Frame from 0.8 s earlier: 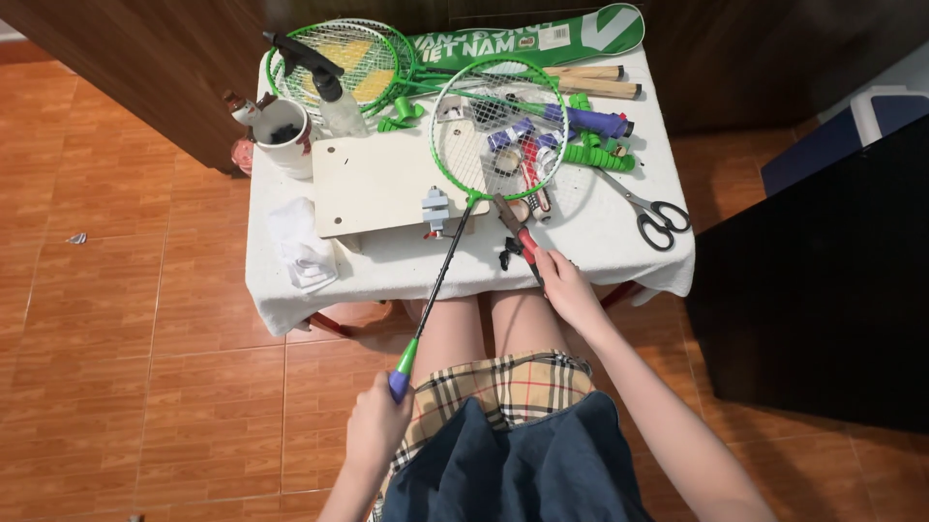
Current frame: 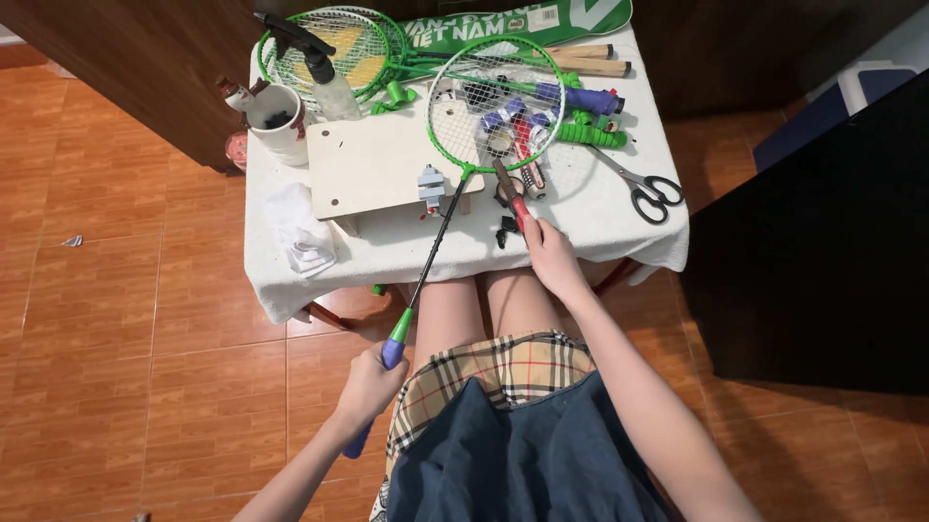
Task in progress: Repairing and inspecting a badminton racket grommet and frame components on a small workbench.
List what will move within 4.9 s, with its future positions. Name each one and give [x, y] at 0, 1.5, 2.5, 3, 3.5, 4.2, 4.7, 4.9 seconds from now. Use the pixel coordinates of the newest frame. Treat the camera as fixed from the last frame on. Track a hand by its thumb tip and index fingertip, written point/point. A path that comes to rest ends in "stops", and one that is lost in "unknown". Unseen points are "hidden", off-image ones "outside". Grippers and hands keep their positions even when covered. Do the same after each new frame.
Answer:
green and white badminton racket with blue grip: [454, 203] [437, 122] [424, 149] [424, 152] [424, 146] [375, 118] [396, 134] [398, 142]
red and black pliers: [520, 209] [579, 186] [547, 173] [540, 171] [542, 176] [559, 183] [555, 176] [551, 173]
left hand: [402, 359]/[395, 363] [323, 244]/[350, 249] [324, 259]/[319, 255] [315, 259]/[302, 273] [312, 259]/[301, 268] [273, 228]/[239, 224] [275, 244]/[262, 236] [276, 247]/[264, 239]
right hand: [529, 217]/[530, 236] [610, 197]/[592, 200] [560, 175]/[555, 194] [554, 183]/[547, 197] [556, 181]/[549, 202] [586, 185]/[570, 190] [576, 182]/[562, 192] [569, 177]/[553, 190]

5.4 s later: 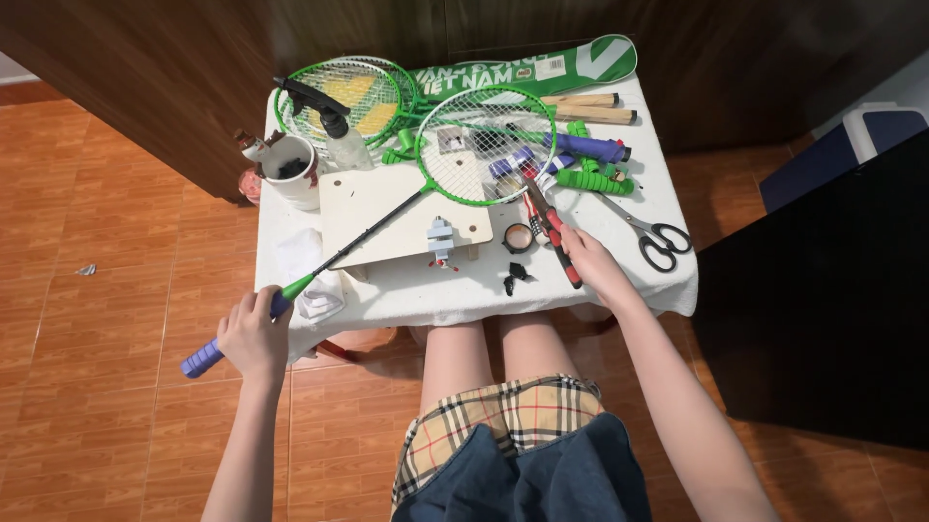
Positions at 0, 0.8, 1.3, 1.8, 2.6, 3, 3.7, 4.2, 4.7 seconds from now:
green and white badminton racket with blue grip: [409, 202] [407, 206] [404, 190] [370, 202] [365, 227] [361, 232] [360, 233] [346, 198] [489, 169]
red and black pliers: [550, 225] [545, 227] [554, 220] [630, 243] [585, 185] [586, 197] [575, 203] [595, 217] [617, 253]
left hand: [287, 302]/[276, 294] [294, 314]/[273, 315] [295, 308]/[272, 308] [243, 326]/[221, 325] [218, 312]/[193, 306] [214, 314]/[187, 310] [216, 319]/[190, 318] [236, 328]/[214, 326] [493, 332]/[477, 345]
right hand: [566, 227]/[564, 254] [557, 227]/[546, 246] [570, 224]/[557, 237] [643, 241]/[633, 262] [606, 181]/[595, 201] [602, 193]/[606, 216] [585, 198]/[584, 209] [621, 219]/[601, 222] [613, 278]/[629, 273]

